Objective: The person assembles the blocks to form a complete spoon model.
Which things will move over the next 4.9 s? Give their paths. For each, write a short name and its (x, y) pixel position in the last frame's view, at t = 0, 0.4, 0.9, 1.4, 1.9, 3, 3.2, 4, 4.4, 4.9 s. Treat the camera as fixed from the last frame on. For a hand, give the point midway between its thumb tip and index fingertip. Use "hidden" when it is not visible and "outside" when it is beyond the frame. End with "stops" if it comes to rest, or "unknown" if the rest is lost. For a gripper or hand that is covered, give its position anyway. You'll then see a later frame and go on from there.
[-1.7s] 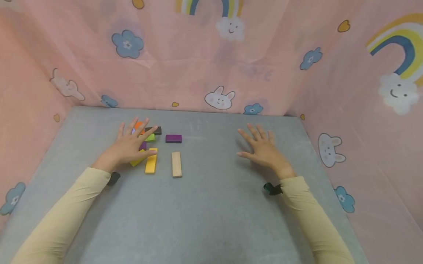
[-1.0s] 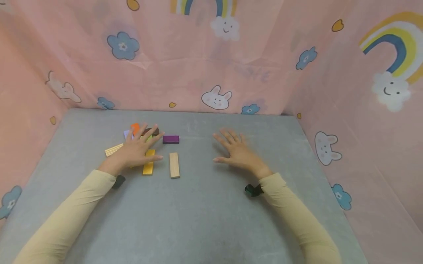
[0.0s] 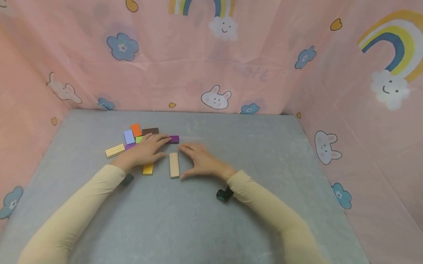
plain wooden block: (174, 165) (174, 165) (175, 164) (195, 158) (215, 157) (220, 158) stops
right hand: (185, 161) (182, 164) (183, 163) (201, 159) (221, 158) (227, 158) (227, 159) (226, 165) stops

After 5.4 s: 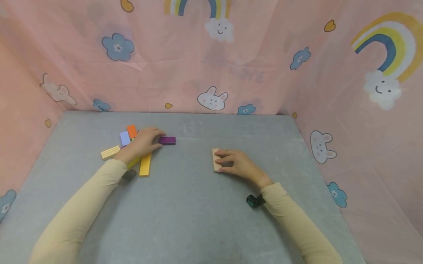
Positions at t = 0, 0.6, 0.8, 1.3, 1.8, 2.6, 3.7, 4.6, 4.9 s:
dark purple block: (168, 141) (169, 141) (174, 139) (194, 138) (210, 143) (213, 146) stops
left hand: (171, 140) (172, 140) (176, 138) (196, 138) (212, 142) (216, 145) (216, 146) (170, 139) (153, 149)

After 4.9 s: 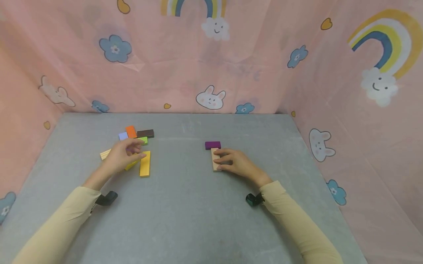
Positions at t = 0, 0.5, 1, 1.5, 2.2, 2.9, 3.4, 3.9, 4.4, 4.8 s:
long orange-yellow block: (145, 164) (145, 164) (145, 163) (147, 163) (152, 159) (179, 145) (191, 146) (194, 147) (194, 140) (207, 134)
left hand: (152, 149) (150, 164) (152, 169) (150, 169) (152, 165) (179, 148) (191, 147) (193, 147) (194, 141) (206, 135)

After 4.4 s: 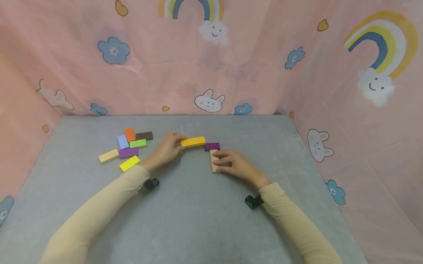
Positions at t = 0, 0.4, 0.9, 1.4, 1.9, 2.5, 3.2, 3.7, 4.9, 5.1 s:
long orange-yellow block: (193, 142) (206, 136) (212, 138) stops
left hand: (193, 143) (205, 136) (211, 137) (211, 138) (211, 139) (211, 140) (205, 137) (168, 128) (120, 155) (120, 155)

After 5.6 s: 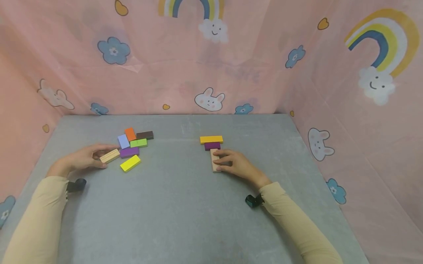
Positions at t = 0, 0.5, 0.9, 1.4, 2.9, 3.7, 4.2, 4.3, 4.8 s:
striped wooden block: (110, 155) (109, 156) (118, 147) (144, 145) (204, 173) (217, 180) stops
left hand: (122, 156) (122, 157) (129, 149) (152, 146) (210, 174) (223, 182) stops

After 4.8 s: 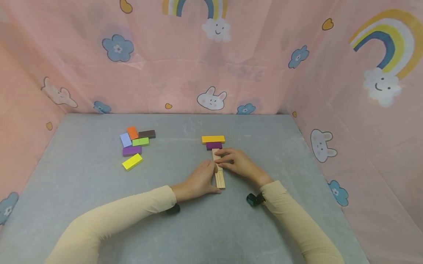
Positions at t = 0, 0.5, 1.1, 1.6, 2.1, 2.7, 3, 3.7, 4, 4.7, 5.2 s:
bright yellow block: (132, 161) (132, 161) (132, 161) (132, 161) (132, 161) (133, 163) (133, 164) (134, 165) (139, 164) (175, 170) (203, 183)
left hand: (225, 182) (224, 183) (190, 166) (152, 157) (145, 161) (143, 164) (142, 164) (142, 164) (145, 163) (180, 171) (207, 183)

